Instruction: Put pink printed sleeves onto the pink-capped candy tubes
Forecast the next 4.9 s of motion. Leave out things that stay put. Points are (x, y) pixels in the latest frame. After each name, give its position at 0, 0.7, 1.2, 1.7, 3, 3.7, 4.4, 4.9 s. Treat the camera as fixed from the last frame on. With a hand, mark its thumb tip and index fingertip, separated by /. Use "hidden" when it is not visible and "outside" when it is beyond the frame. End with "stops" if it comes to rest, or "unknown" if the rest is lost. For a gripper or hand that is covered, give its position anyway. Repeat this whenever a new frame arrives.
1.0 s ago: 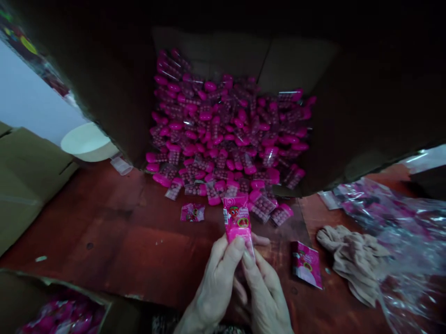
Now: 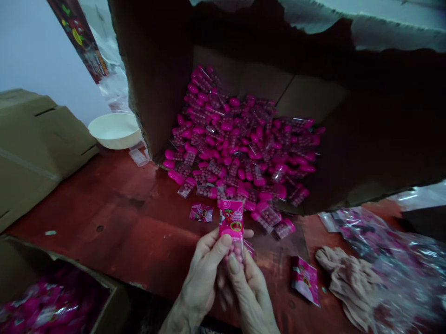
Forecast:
pink printed sleeve: (231, 220) (234, 223) (225, 225) (233, 228) stops
pink-capped candy tube: (235, 246) (240, 251) (235, 255) (239, 255) (237, 250) (239, 248) (238, 248) (238, 242)
left hand: (231, 233)/(240, 227) (233, 241)/(244, 234) (229, 235)/(239, 230) (237, 238)/(246, 230) (222, 240)/(222, 248) (224, 229)/(230, 228) (235, 235)/(244, 232) (233, 233)/(245, 231)
right hand: (232, 255)/(224, 243) (237, 267)/(238, 248) (232, 267)/(225, 252) (235, 261)/(228, 257) (235, 254)/(231, 266) (240, 255)/(233, 255) (234, 258)/(232, 249) (240, 252)/(230, 251)

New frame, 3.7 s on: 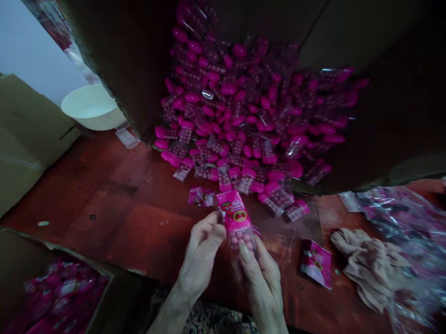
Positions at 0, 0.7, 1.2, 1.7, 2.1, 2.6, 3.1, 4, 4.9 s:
pink printed sleeve: (234, 212) (233, 217) (233, 215) (234, 223) (236, 224) (189, 230) hidden hidden hidden
pink-capped candy tube: (242, 238) (240, 238) (241, 233) (241, 238) (240, 240) (193, 233) hidden hidden hidden
crumpled pink printed sleeve: (201, 197) (201, 197) (201, 197) (201, 197) (201, 197) (201, 197) (201, 197) (200, 194) (211, 221)
left hand: (223, 220)/(232, 216) (237, 226)/(249, 222) (234, 222)/(249, 219) (235, 231)/(250, 226) (235, 229)/(250, 224) (201, 242)/(203, 234) unknown
right hand: (242, 248)/(235, 245) (236, 250)/(234, 237) (243, 246)/(232, 242) (242, 252)/(236, 242) (231, 254)/(224, 259) (226, 255)/(227, 260) (253, 243)/(249, 235) (208, 202)/(209, 197) (221, 230)/(218, 232)

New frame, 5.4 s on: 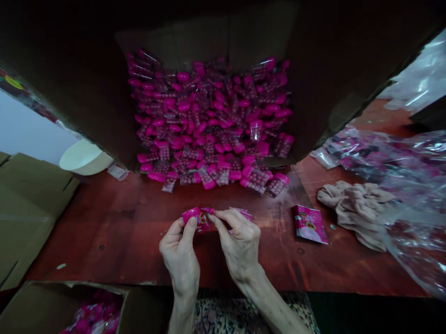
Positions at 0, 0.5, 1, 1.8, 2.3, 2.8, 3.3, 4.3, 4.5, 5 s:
left hand: (195, 217)/(194, 215) (196, 216)/(197, 218) (192, 214)/(191, 215) (195, 219)/(195, 220) (197, 228)/(196, 221) (194, 223)/(191, 226) (191, 222)/(189, 231) (191, 222)/(187, 221) (192, 223)/(187, 225) (193, 219)/(196, 224)
right hand: (215, 214)/(210, 216) (215, 213)/(219, 222) (209, 217)/(207, 222) (217, 213)/(213, 220) (215, 214)/(219, 227) (212, 217)/(214, 225) (211, 218)/(202, 226) (205, 223)/(207, 233) (206, 223)/(207, 231) (200, 232)/(200, 236)

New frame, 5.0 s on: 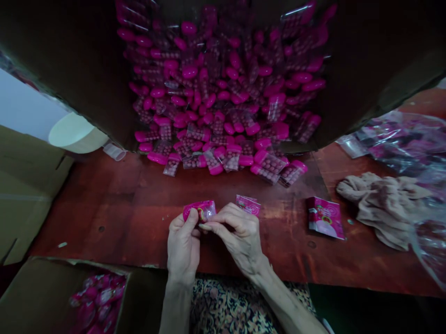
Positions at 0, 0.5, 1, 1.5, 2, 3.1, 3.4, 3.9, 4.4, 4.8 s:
crumpled pink printed sleeve: (200, 212) (205, 212) (187, 210) (212, 220) (185, 212) (198, 215) (204, 219) (209, 224) (203, 212) (204, 205)
pink-capped candy tube: (293, 173) (293, 173) (293, 173) (293, 173) (293, 173) (271, 205) (240, 226) (244, 236) (234, 229) (228, 229)
left hand: (198, 209)/(201, 214) (203, 206)/(211, 212) (183, 206)/(187, 210) (209, 217)/(213, 217) (191, 211)/(190, 214) (197, 210)/(200, 215) (204, 215)/(210, 219) (210, 220)/(214, 225) (209, 215)/(194, 204) (213, 212)/(215, 218)
right hand: (206, 222)/(205, 227) (214, 215)/(217, 223) (232, 206)/(235, 206) (230, 209)/(225, 210) (278, 190)/(266, 188) (267, 209)/(270, 194) (237, 238)/(238, 211) (243, 245)/(238, 217) (231, 238)/(230, 216) (223, 236)/(224, 219)

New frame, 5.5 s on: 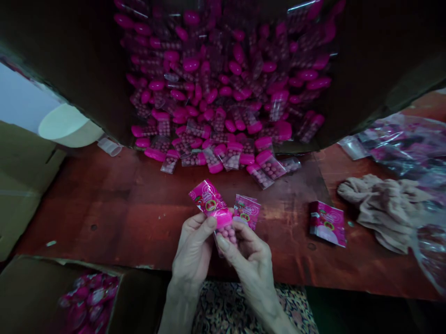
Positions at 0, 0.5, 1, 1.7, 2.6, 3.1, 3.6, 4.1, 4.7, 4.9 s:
crumpled pink printed sleeve: (208, 199) (212, 202) (206, 203) (219, 212) (234, 213) (230, 206) (204, 203) (206, 201) (203, 199) (207, 196)
pink-capped candy tube: (226, 228) (226, 230) (225, 226) (232, 239) (231, 243) (226, 233) (222, 226) (227, 227) (226, 222) (225, 221)
left hand: (218, 217)/(223, 213) (225, 221)/(230, 214) (214, 209)/(223, 211) (222, 222)/(241, 223) (233, 234)/(238, 234) (229, 227)/(231, 222) (205, 212)/(215, 210) (212, 206)/(217, 212) (207, 201)/(220, 204) (212, 198)/(226, 204)
right hand: (220, 238)/(219, 224) (222, 238)/(220, 222) (221, 235)/(218, 216) (226, 247)/(221, 231) (242, 219)/(239, 230) (242, 223)/(237, 212) (225, 231)/(217, 228) (232, 236)/(224, 215) (230, 234)/(228, 204) (228, 231)/(225, 210)

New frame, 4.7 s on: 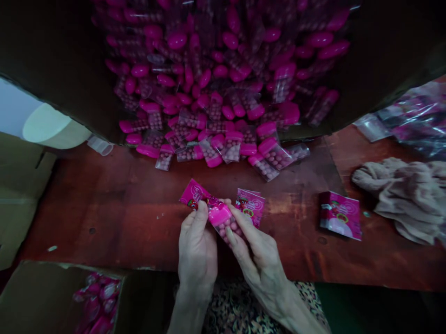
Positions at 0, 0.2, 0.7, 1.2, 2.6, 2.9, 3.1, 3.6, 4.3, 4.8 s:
crumpled pink printed sleeve: (199, 199) (204, 194) (208, 200) (215, 205) (210, 206) (206, 208) (201, 208) (207, 218) (210, 212) (205, 210)
pink-capped candy tube: (226, 225) (225, 223) (226, 228) (230, 233) (226, 237) (226, 241) (221, 240) (225, 252) (229, 250) (225, 244)
left hand: (204, 200)/(218, 203) (209, 197)/(225, 202) (221, 206)/(228, 206) (230, 222)/(236, 222) (226, 211)/(234, 210) (224, 218)/(239, 211) (216, 215)/(231, 209) (228, 228)/(242, 224) (221, 226)/(237, 217) (209, 224)/(225, 211)
right hand: (232, 234)/(227, 202) (229, 231)/(225, 209) (230, 235)/(226, 209) (233, 242)/(228, 217) (232, 236)/(223, 237) (234, 235)/(220, 243) (226, 236)/(215, 235) (233, 244)/(218, 246) (231, 240)/(219, 240) (229, 230)/(221, 248)

